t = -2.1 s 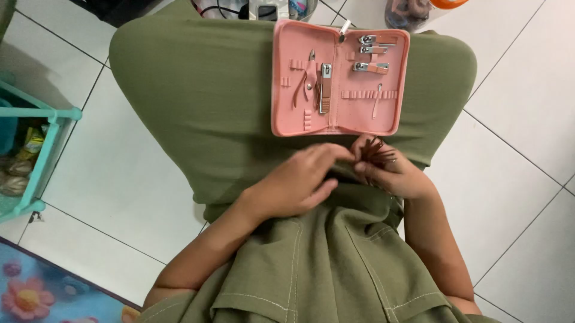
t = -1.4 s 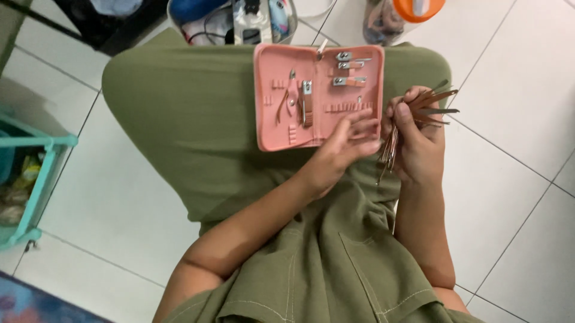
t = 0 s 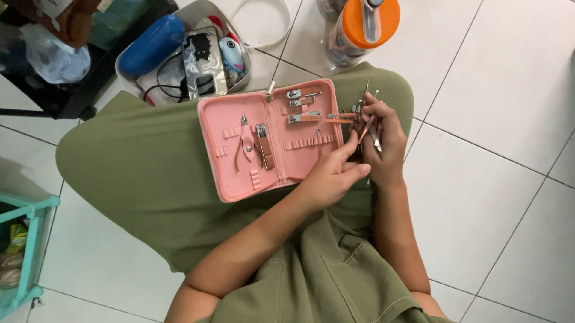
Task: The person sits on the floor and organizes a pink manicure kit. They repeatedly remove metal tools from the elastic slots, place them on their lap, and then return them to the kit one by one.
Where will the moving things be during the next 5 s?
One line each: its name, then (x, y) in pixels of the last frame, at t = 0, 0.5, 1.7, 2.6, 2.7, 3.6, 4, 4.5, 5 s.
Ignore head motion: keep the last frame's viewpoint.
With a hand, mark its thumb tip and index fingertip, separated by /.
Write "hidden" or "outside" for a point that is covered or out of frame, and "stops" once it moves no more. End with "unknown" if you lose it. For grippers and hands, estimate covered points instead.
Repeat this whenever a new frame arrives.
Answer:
left hand: (366, 167)/(354, 133) (360, 171)/(356, 137) (329, 136)/(333, 114) (358, 164)/(357, 150) (353, 160)/(354, 145) (316, 113)/(296, 50) (306, 100)/(301, 76) (303, 57)/(305, 60) (315, 62)/(313, 63)
right hand: (371, 135)/(368, 109) (362, 137)/(379, 105) (385, 141)/(395, 136) (379, 145)/(392, 144) (378, 144)/(391, 143) (379, 84)/(373, 74) (355, 52)/(345, 46) (360, 49)/(349, 39) (362, 43)/(349, 31)

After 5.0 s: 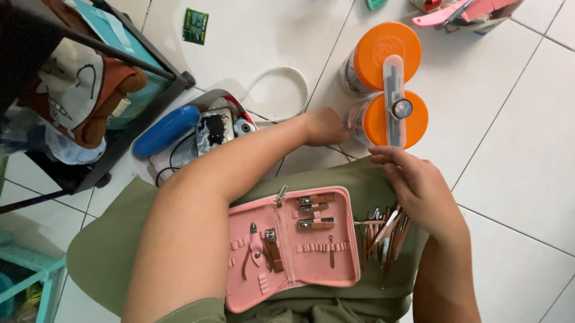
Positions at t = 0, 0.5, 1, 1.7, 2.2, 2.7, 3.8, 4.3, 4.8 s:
pink manicure case: (287, 247) (287, 247) (287, 247) (287, 247) (287, 247) (287, 247) (274, 268) (272, 267) (273, 263)
thin metal pick: (343, 152) (339, 127) (362, 229) (329, 320) (336, 292) (316, 258) (309, 251) (302, 248) (301, 246)
left hand: (332, 137)/(330, 137) (315, 118)/(310, 114) (340, 215)/(336, 214) (325, 320)/(331, 308) (306, 304)/(311, 294) (306, 309)/(311, 284) (220, 266)/(189, 244) (216, 265)/(188, 242) (215, 264)/(189, 242)
right hand: (387, 166)/(372, 149) (408, 185)/(400, 169) (378, 244)/(374, 226) outside/(330, 310) (342, 290)/(354, 252) (320, 247)/(324, 233) (319, 237)/(325, 229) (307, 235)/(309, 226) (303, 231)/(303, 220)

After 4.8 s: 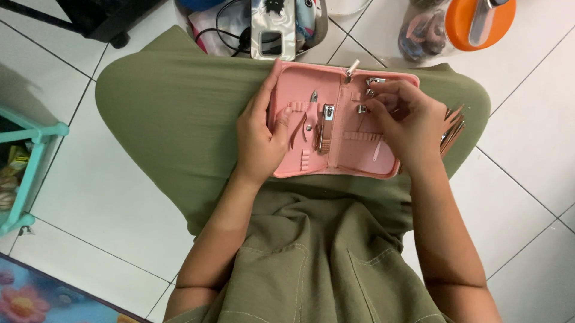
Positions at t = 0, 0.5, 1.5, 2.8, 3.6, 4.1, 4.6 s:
thin metal pick: (363, 119) (366, 119) (349, 96) (378, 117) (405, 119) (376, 157) (357, 155)
right hand: (372, 103)/(376, 90) (379, 104)/(380, 94) (347, 102)/(359, 100) (390, 98)/(388, 85) (415, 110)/(414, 107) (399, 149)/(397, 147) (356, 145)/(374, 125)

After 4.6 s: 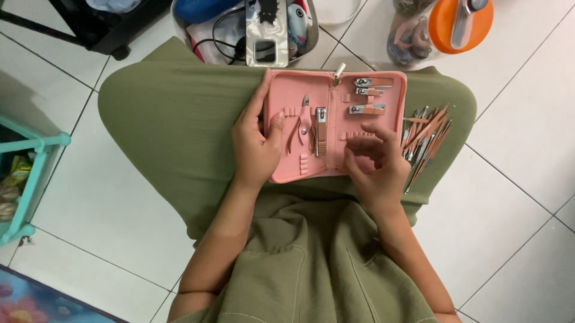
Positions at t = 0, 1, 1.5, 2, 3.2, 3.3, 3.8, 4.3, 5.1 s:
thin metal pick: (351, 157) (355, 154) (355, 152) (351, 141) (349, 137) (346, 144) stops
right hand: (349, 148)/(366, 128) (363, 168)/(365, 159) (362, 165)/(364, 157) (351, 152)/(362, 151) (348, 152)/(356, 151) (356, 149)/(363, 148) (446, 149)/(450, 146) (419, 139)/(456, 138) (450, 140)/(453, 138)

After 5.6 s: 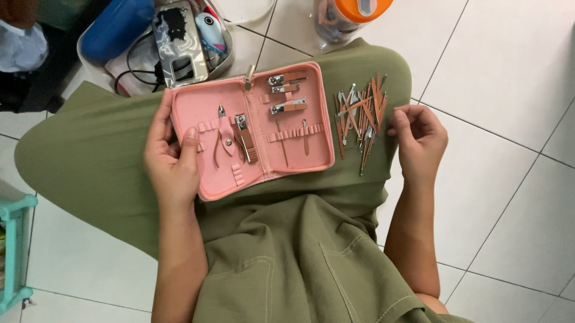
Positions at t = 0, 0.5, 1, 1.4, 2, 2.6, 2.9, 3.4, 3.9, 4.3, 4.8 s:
flat rose-gold nail file: hidden hidden hidden hidden hidden (370, 103) (316, 120) (273, 126) (257, 90) (256, 85) (258, 91)
left hand: (194, 129)/(169, 93) (194, 127)/(167, 93) (194, 130)/(167, 94) (195, 131)/(170, 94) (196, 130)/(171, 93) (195, 130)/(169, 95) (193, 131)/(168, 96) (189, 133)/(165, 101) (187, 139)/(161, 105) (187, 139)/(162, 106) (186, 138)/(165, 107)
right hand: (399, 108)/(397, 111) (364, 113)/(344, 112) (369, 100)/(367, 89) (358, 108)/(356, 93) (354, 117)/(357, 88) (359, 116)/(359, 101) (334, 108)/(336, 99) (280, 112)/(276, 106) (268, 76)/(261, 67) (266, 67)/(256, 60) (261, 74)/(258, 70)

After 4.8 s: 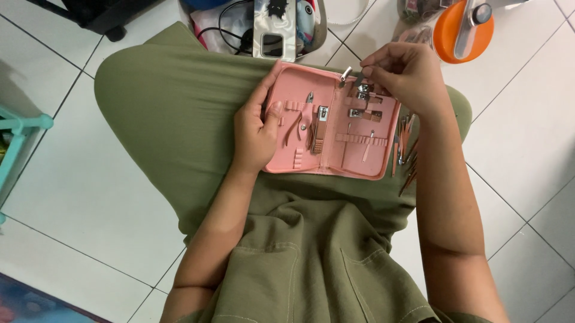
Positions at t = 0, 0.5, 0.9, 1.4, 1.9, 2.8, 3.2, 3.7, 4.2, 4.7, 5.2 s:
pink manicure case: (332, 122) (333, 121) (335, 120) (335, 120) (338, 120) (342, 117) stops
flat rose-gold nail file: (357, 83) (356, 83) (360, 77) (371, 65) (436, 105) (479, 140) (478, 160) (454, 129) stops
left hand: (281, 102)/(278, 65) (281, 98)/(278, 65) (281, 101)/(278, 66) (282, 102)/(277, 66) (287, 101)/(284, 61) (315, 108)/(297, 69) (375, 184)/(389, 163) (385, 188)/(405, 157) (397, 193)/(417, 147) (396, 192)/(418, 153) (368, 177)/(386, 159)
right hand: (368, 69)/(366, 64) (368, 69)/(365, 66) (381, 62)/(380, 55) (385, 50)/(385, 47) (450, 96)/(455, 91) (503, 130)/(509, 128) (491, 150)/(491, 146) (446, 147)/(466, 144) (449, 147)/(464, 141) (456, 145)/(469, 143) (403, 166)/(414, 165)

